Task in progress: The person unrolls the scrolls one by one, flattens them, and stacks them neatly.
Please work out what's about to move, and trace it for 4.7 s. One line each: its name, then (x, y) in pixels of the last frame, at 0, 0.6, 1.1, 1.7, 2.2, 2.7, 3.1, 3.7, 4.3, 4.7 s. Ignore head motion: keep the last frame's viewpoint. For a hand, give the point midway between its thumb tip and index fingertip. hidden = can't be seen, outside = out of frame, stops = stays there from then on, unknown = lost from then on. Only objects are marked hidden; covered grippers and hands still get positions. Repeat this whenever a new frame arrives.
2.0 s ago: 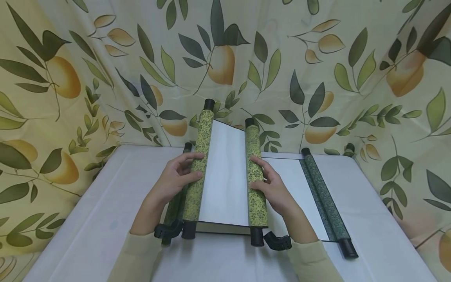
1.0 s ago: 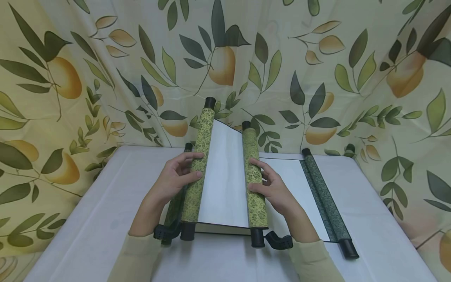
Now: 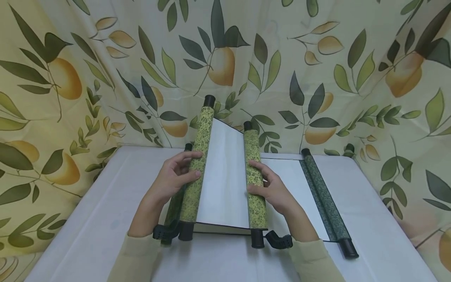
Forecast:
light green patterned scroll: (224, 175) (223, 174) (226, 173) (226, 173) (227, 173) (228, 174) (231, 178) (234, 180) (236, 181) (238, 182)
left hand: (209, 164) (206, 163) (204, 162) (203, 162) (202, 162) (202, 162) (204, 165) (205, 167) (203, 168) (202, 173)
right hand: (256, 174) (258, 174) (262, 172) (264, 172) (266, 173) (266, 173) (272, 176) (277, 177) (283, 176) (287, 175)

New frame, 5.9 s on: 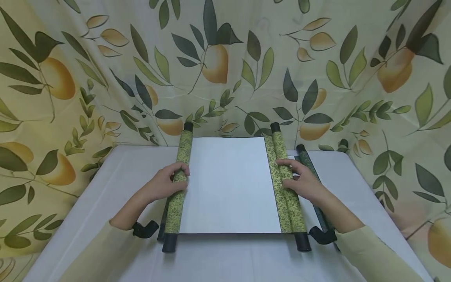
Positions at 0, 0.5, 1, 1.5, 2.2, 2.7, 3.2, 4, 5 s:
light green patterned scroll: (233, 183) (232, 182) (233, 183) (233, 183) (232, 183) (231, 183) (229, 183) (226, 184) (224, 187)
left hand: (197, 180) (194, 181) (193, 179) (190, 176) (185, 175) (183, 176) (179, 174) (174, 173) (166, 175)
right hand: (287, 173) (289, 172) (290, 172) (293, 173) (295, 174) (295, 174) (296, 174) (296, 175) (300, 176)

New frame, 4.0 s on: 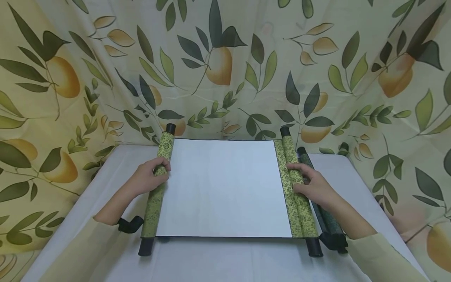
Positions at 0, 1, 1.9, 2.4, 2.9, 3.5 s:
light green patterned scroll: (228, 185) (226, 188) (227, 190) (228, 190) (227, 191) (224, 196)
left hand: (176, 173) (169, 175) (165, 176) stops
right hand: (297, 176) (301, 178) (305, 180) (308, 180) (308, 182) (302, 187)

